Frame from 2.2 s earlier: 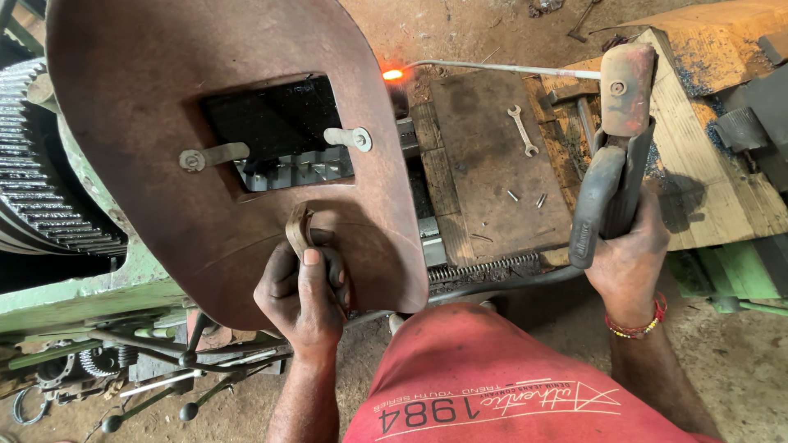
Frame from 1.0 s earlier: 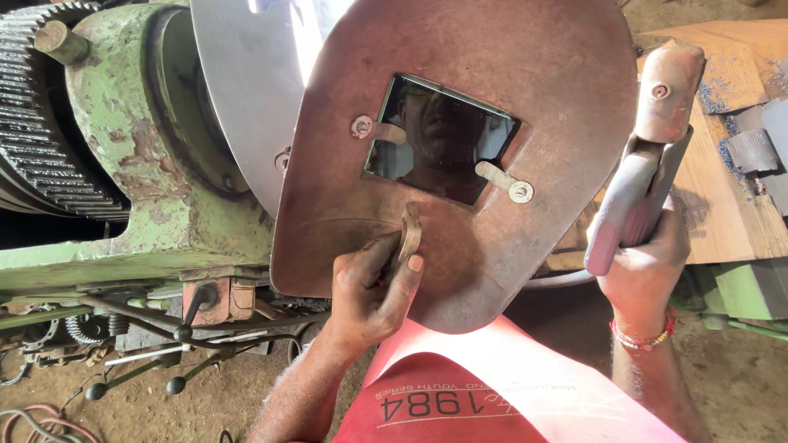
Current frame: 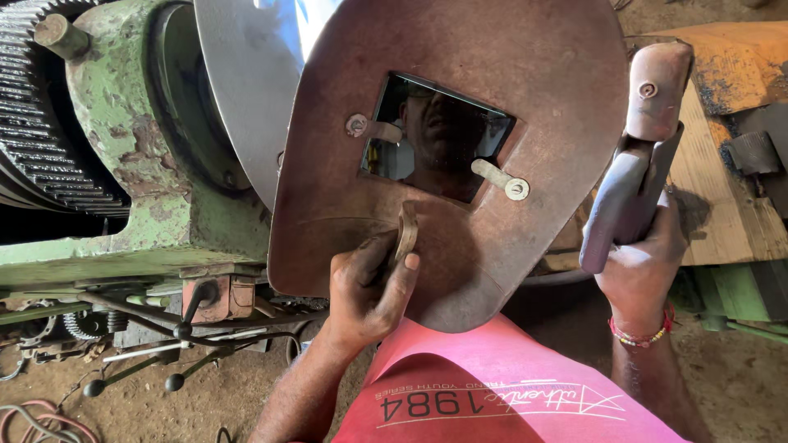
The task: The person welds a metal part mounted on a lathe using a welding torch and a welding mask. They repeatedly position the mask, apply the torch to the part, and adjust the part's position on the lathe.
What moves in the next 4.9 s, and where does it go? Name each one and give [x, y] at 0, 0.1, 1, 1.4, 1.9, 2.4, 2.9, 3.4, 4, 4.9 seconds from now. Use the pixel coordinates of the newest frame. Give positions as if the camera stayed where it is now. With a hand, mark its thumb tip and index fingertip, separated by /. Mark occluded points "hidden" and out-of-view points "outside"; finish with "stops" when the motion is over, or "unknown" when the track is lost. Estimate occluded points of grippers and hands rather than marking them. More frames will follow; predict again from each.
brown handheld welding mask: [443, 140] [442, 141] [441, 141] [441, 141] [440, 142] [442, 143] [442, 142] [426, 142] [248, 129] [454, 155]
welding torch (electrode holder with rod): [639, 153] [637, 152] [634, 151] [631, 152] [631, 151] [630, 150] [632, 150] [623, 154] [610, 170] [639, 162]
left hand: [409, 257]/[408, 248] [410, 256]/[408, 249] [408, 256]/[406, 253] [409, 257]/[406, 251] [409, 258]/[407, 251] [410, 258]/[408, 247] [409, 257]/[410, 245] [400, 255]/[396, 257] [309, 252]/[322, 243] [410, 271]/[406, 267]
right hand: [586, 216]/[633, 201] [585, 220]/[633, 196] [586, 218]/[628, 198] [583, 220]/[627, 198] [582, 217]/[623, 197] [579, 215]/[624, 196] [581, 215]/[621, 188] [588, 215]/[628, 200] [573, 222]/[620, 199] [578, 210]/[605, 192]

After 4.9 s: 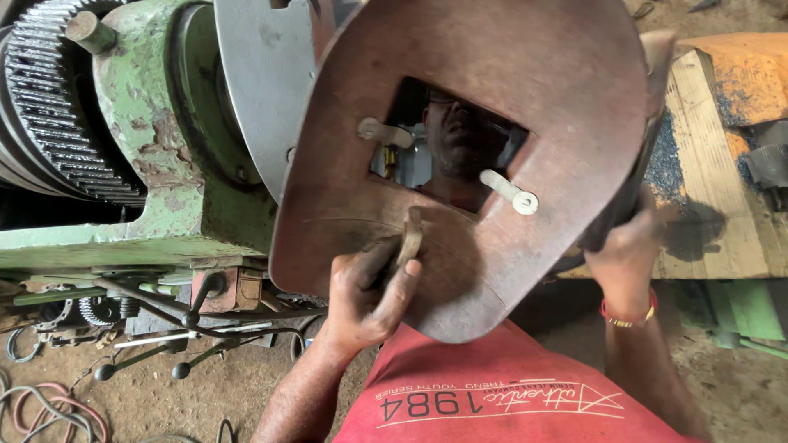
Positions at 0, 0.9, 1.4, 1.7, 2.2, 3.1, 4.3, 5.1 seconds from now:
brown handheld welding mask: [456, 148] [213, 153] [213, 154] [213, 151] [238, 141] [450, 149] [444, 147] [443, 149]
welding torch (electrode holder with rod): [644, 160] [646, 180] [662, 178] [651, 178] [625, 166] [625, 197] [640, 155] [644, 153]
left hand: [410, 262]/[406, 258] [268, 253]/[289, 240] [267, 249]/[291, 236] [271, 249]/[291, 237] [292, 243]/[311, 236] [408, 261]/[409, 251] [408, 260]/[402, 264] [408, 258]/[401, 269]
right hand: [582, 208]/[609, 191] [590, 221]/[623, 220] [597, 224]/[635, 216] [593, 223]/[627, 219] [576, 220]/[616, 211] [575, 205]/[608, 189] [585, 206]/[605, 204] [589, 210]/[610, 209]

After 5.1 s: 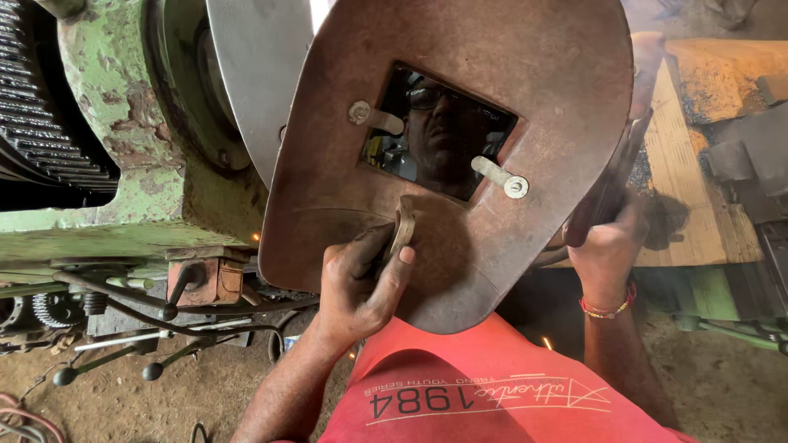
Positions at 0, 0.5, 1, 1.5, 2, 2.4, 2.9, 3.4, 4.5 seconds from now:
welding torch (electrode holder with rod): [629, 150] [627, 150] [629, 152] [630, 155] [623, 181] [623, 177] [616, 192] [618, 189] [612, 192]
left hand: [406, 249]/[397, 260] [406, 252]/[396, 262] [404, 252]/[397, 257] [407, 248]/[393, 264] [410, 247]/[402, 252] [411, 246]/[400, 256] [408, 249]/[401, 242] [408, 248]/[403, 234] [406, 247]/[399, 243]
right hand: [576, 204]/[596, 204] [573, 207]/[594, 200] [578, 205]/[594, 202] [565, 198]/[599, 191] [573, 192]/[605, 188] [579, 195]/[605, 188] [573, 195]/[605, 187] [573, 194]/[608, 180] [578, 194]/[609, 181]

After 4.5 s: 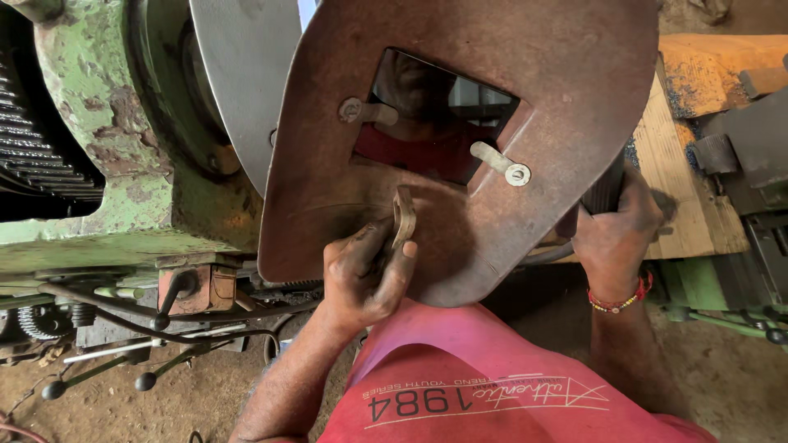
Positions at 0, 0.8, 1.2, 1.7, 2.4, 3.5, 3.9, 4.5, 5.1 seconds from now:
brown handheld welding mask: [446, 126] [447, 123] [437, 121] [439, 124] [441, 128] [341, 113] [185, 116] [199, 120] [225, 114]
welding torch (electrode holder with rod): [608, 185] [601, 188] [580, 188] [579, 192] [584, 193] [582, 130] [566, 136] [564, 129] [559, 127]
left hand: [406, 243]/[398, 240] [408, 239]/[401, 231] [405, 233]/[400, 223] [403, 235]/[399, 220] [404, 237]/[402, 230] [358, 227]/[361, 218] [267, 230]/[287, 216] [275, 228]/[296, 218] [295, 225]/[313, 215]
right hand: [574, 188]/[605, 174] [565, 184]/[604, 161] [549, 188]/[582, 162] [545, 186]/[581, 161] [552, 184]/[581, 169] [559, 177]/[600, 156] [553, 182]/[590, 160] [552, 182]/[589, 154] [550, 178]/[588, 150]

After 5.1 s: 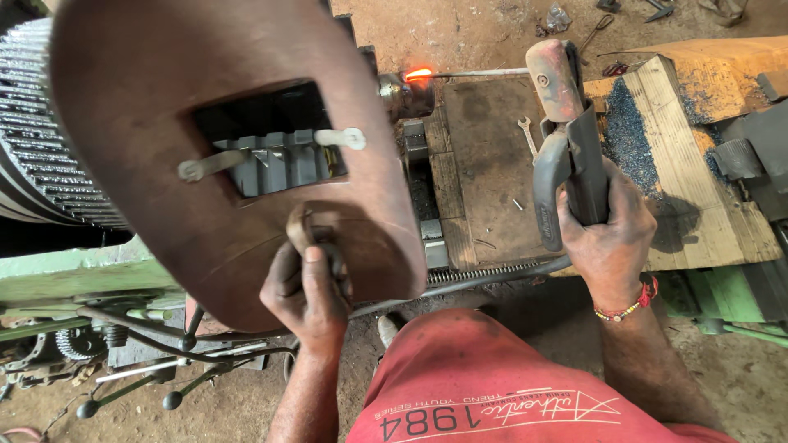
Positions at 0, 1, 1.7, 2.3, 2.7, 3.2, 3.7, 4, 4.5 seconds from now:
brown handheld welding mask: [246, 145] [445, 157] stops
welding torch (electrode holder with rod): [566, 140] [598, 207] [596, 205] [595, 202] stops
left hand: [311, 246]/[328, 235] [421, 267]/[413, 264] [418, 266]/[415, 266] [415, 267]/[414, 253] [417, 267]/[414, 265] [416, 267]/[413, 260] [418, 265]/[414, 253] [416, 266]/[414, 251] [419, 266]/[415, 261]
right hand: [560, 191]/[597, 162] [573, 198]/[594, 175] [571, 201]/[590, 184] [571, 197]/[591, 171] [572, 196]/[593, 166] [573, 196]/[597, 166] [571, 197]/[598, 166] [566, 194]/[595, 165] [572, 199]/[598, 171]

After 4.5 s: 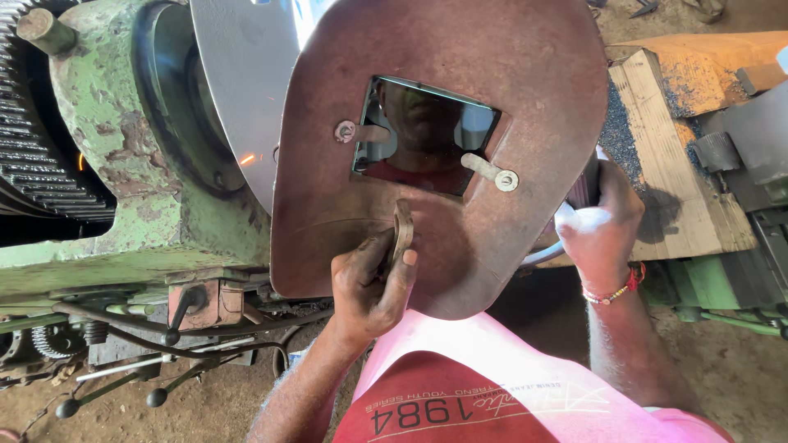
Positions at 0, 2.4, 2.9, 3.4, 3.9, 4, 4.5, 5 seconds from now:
brown handheld welding mask: [432, 140] [390, 162] [442, 156] [466, 181] [476, 199] [478, 193] [490, 185] [489, 188]
welding torch (electrode holder with rod): [585, 185] hidden hidden hidden [667, 192] [660, 181] [626, 141] [609, 136]
left hand: [410, 252]/[406, 247] [415, 221]/[405, 187] [457, 219]/[458, 189] [454, 226]/[456, 198] [475, 220]/[465, 221] [479, 215]/[469, 215] [493, 201]/[482, 200] [494, 216]/[480, 212]

